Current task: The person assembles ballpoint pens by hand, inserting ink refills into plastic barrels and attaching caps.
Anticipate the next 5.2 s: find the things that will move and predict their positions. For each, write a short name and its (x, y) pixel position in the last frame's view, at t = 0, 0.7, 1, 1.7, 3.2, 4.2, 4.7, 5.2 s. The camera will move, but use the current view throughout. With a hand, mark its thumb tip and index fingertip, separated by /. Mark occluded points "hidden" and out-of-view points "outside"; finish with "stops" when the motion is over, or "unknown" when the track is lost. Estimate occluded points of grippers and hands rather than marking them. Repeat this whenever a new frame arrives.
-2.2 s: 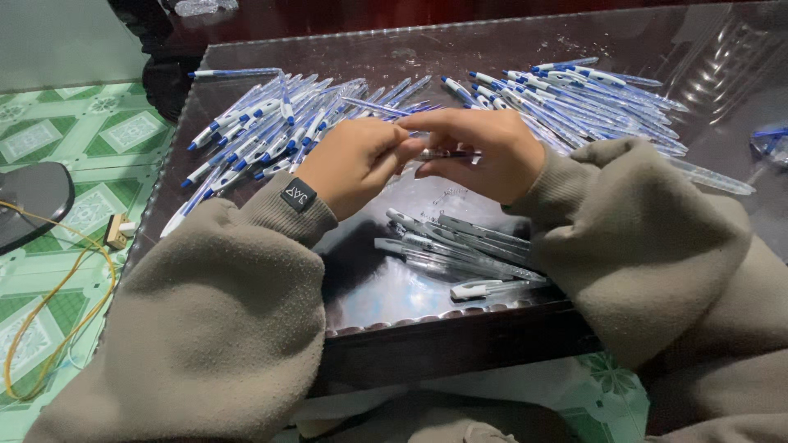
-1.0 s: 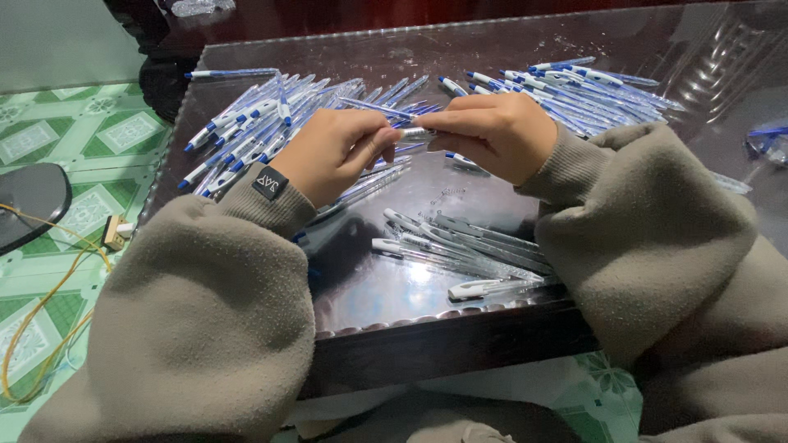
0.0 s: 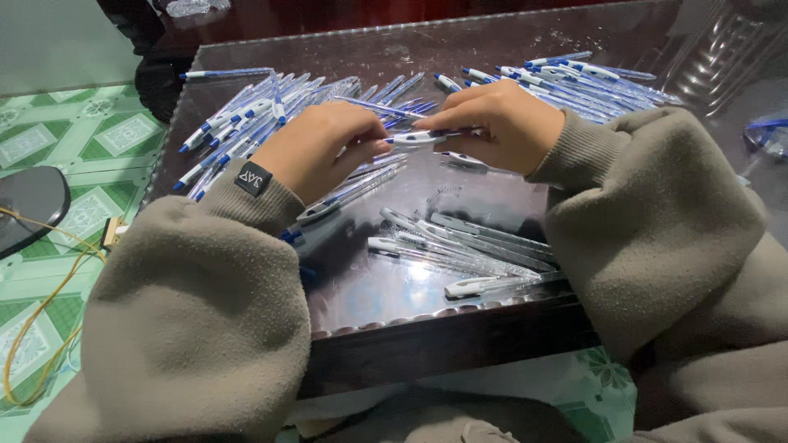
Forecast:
clear pen with white clip and blue button: (441, 135) (510, 133) hidden hidden hidden hidden hidden hidden
clear pen barrel with white clip: (485, 231) (485, 231) (485, 231) (491, 212) (470, 125) (483, 112) stops
blue ink refill: hidden hidden hidden hidden hidden (375, 118) (384, 114) (393, 113)
left hand: (388, 145)/(375, 153) (376, 160)/(360, 160) (409, 170)/(413, 162) (424, 173)/(426, 168) (423, 126)/(414, 99) (344, 132)/(335, 135) (339, 107)/(342, 115) (343, 113)/(349, 123)
right hand: (441, 144)/(414, 126) (485, 127)/(497, 114) (458, 176)/(460, 154) (453, 214)/(452, 203) (439, 124)/(429, 119) (457, 103)/(452, 106) stops

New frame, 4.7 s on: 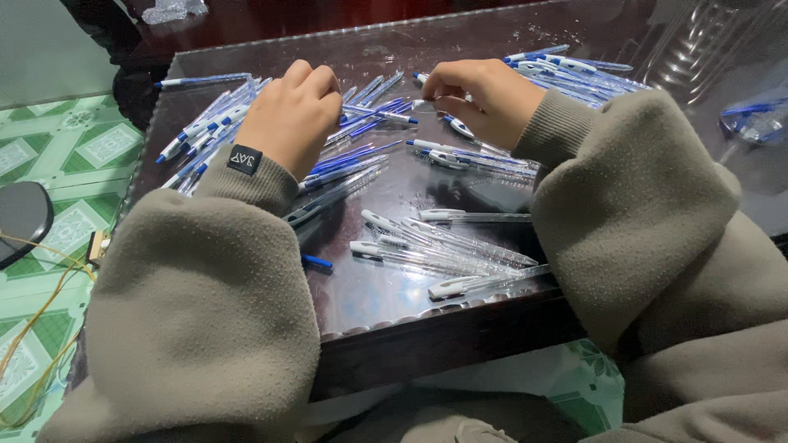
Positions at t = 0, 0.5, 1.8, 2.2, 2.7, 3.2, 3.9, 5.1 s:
clear pen barrel with white clip: (462, 110) (460, 110) (431, 139) (426, 141) (425, 143) (426, 144) (430, 125) (430, 128)
blue ink refill: (363, 114) (372, 113) (383, 141) (375, 145) (368, 150) (369, 149) hidden hidden
blue pen plunger: hidden hidden (254, 229) (257, 197) (323, 164) (325, 164) (362, 123) (374, 124)
left hand: (317, 109)/(320, 118) (321, 116)/(328, 125) (240, 245)/(231, 230) (269, 193)/(261, 192) (308, 174)/(308, 171) (310, 177)/(308, 175) (370, 138)/(353, 117) (372, 125)/(368, 134)
right hand: (436, 102)/(429, 103) (433, 103)/(424, 102) (412, 137)/(387, 129) (403, 142)/(379, 138) (398, 144)/(374, 141) (400, 148)/(375, 145) (407, 140)/(394, 114) (407, 132)/(388, 115)

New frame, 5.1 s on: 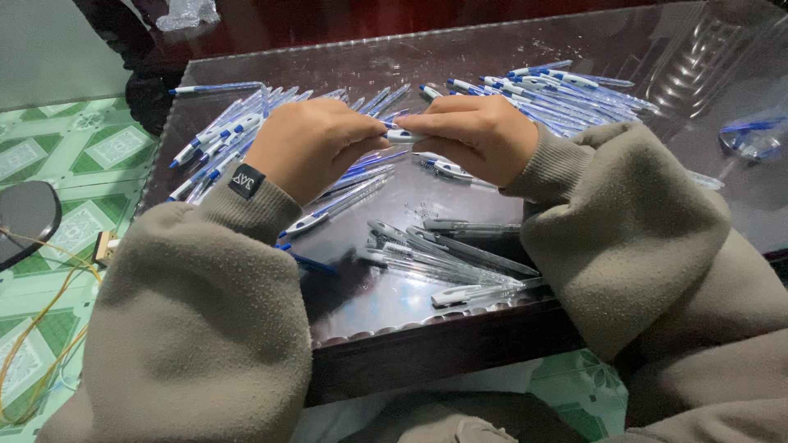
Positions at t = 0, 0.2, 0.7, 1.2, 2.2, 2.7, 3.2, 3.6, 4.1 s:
clear pen barrel with white clip: (437, 138) (445, 130) (445, 130) (444, 135) (433, 115) (443, 107) hidden hidden hidden
clear pen barrel with white clip: (478, 226) (478, 226) (478, 226) (478, 226) (478, 226) (478, 226) (478, 226) (489, 207) (486, 183)
blue pen plunger: (384, 134) hidden hidden hidden (378, 115) (391, 115) hidden hidden hidden
left hand: (382, 135)/(378, 144) (393, 122)/(373, 154) (393, 123)/(386, 156) (392, 121)/(387, 158) (375, 109)/(373, 133) (388, 139)/(366, 168) (368, 178)/(370, 179) (412, 209)/(413, 203) (399, 186)/(396, 175)
right hand: (415, 142)/(398, 125) (425, 136)/(410, 108) (426, 139)/(412, 106) (427, 125)/(404, 120) (436, 109)/(425, 97) (441, 107)/(433, 103) (457, 177)/(456, 166) (464, 210)/(450, 198) (467, 184)/(453, 176)

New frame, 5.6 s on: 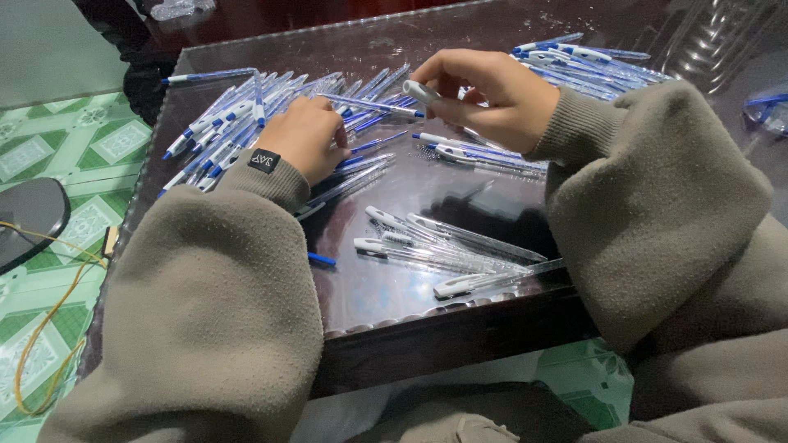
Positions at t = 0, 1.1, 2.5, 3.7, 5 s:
clear pen barrel with white clip: (453, 111) (443, 124) (442, 120) (431, 125) (432, 125)
blue ink refill: (373, 143) (393, 127) (369, 123) hidden hidden
blue pen plunger: hidden hidden (326, 130) (373, 129) hidden
left hand: (349, 153)/(340, 152) (389, 127)/(382, 124) (316, 143)/(313, 136) (380, 137)/(363, 121) (388, 132)/(369, 166)
right hand: (431, 105)/(413, 97) (425, 128)/(394, 118) (420, 123)/(395, 113) (408, 134)/(385, 104) (406, 128)/(400, 113)

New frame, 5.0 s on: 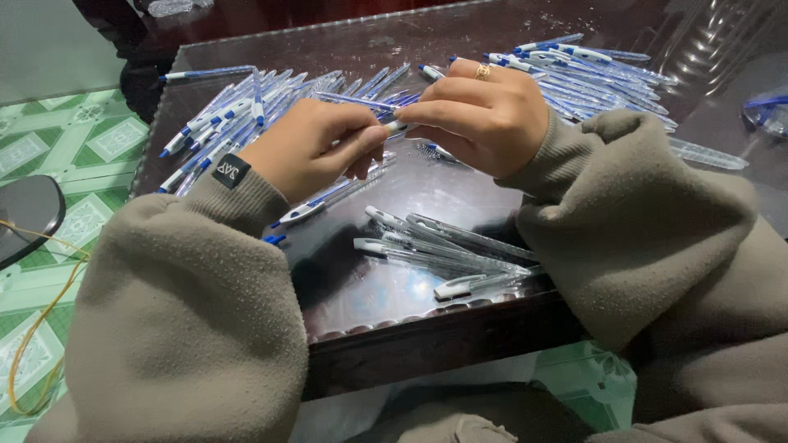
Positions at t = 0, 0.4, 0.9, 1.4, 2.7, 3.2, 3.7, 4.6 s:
clear pen barrel with white clip: (433, 126) (500, 122) hidden hidden hidden hidden hidden hidden
clear pen barrel with white clip: (488, 281) (488, 281) (488, 281) (473, 224) (473, 153) (475, 154) (472, 148) (462, 113)
bunch of clear pen barrels: (437, 247) (437, 247) (437, 247) (419, 225) (426, 215) stops
left hand: (389, 131)/(369, 166) (332, 137)/(325, 145) (419, 181)/(422, 172) (409, 158)/(408, 149) (390, 146)/(388, 147) (402, 148)/(400, 148) (406, 144)/(402, 146) (381, 100)/(372, 108)
right hand: (407, 128)/(401, 112) (475, 103)/(487, 96) (521, 311)/(496, 258) (477, 235)/(474, 216) (474, 155)/(465, 151) (476, 156)/(465, 153) (474, 153)/(462, 145) (455, 117)/(453, 113)

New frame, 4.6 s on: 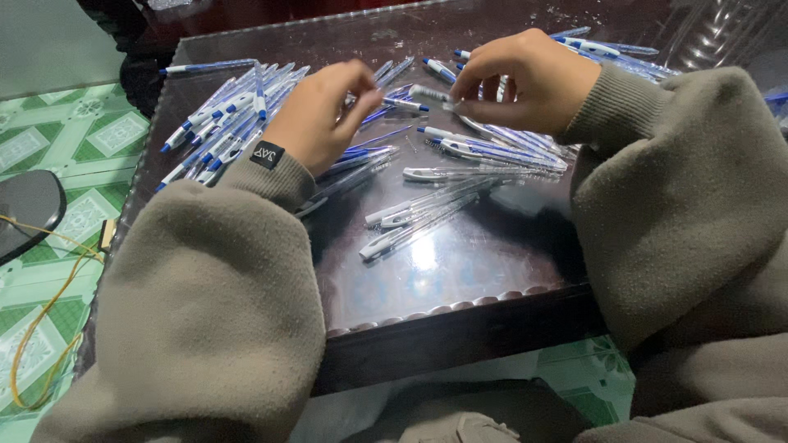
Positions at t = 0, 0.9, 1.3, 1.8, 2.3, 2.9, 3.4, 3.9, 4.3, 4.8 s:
clear pen barrel with white clip: (465, 107) (469, 115) (446, 119) (440, 130) (434, 146) (432, 150) (431, 150) (426, 147) (428, 116) (433, 113)
blue ink refill: hidden (374, 123) (391, 126) (380, 137) (366, 149) (364, 154) (364, 155) (361, 154) (370, 110) (373, 100)
blue pen plunger: hidden hidden hidden hidden hidden hidden hidden (204, 144) (321, 108) (315, 112)
left hand: (383, 94)/(374, 102) (370, 119)/(365, 119) (382, 119)/(373, 124) (422, 106)/(402, 76) (283, 174)/(278, 166) (276, 153)/(258, 137) (253, 185)/(247, 184) (186, 174)/(184, 170) (300, 136)/(314, 114) (295, 138)/(305, 122)
right hand: (458, 111)/(456, 107) (468, 119)/(459, 116) (446, 124)/(439, 118) (407, 141)/(394, 133) (408, 143)/(379, 138) (406, 148)/(380, 146) (406, 150)/(378, 147) (405, 146)/(377, 144) (415, 109)/(385, 102) (419, 101)/(392, 92)

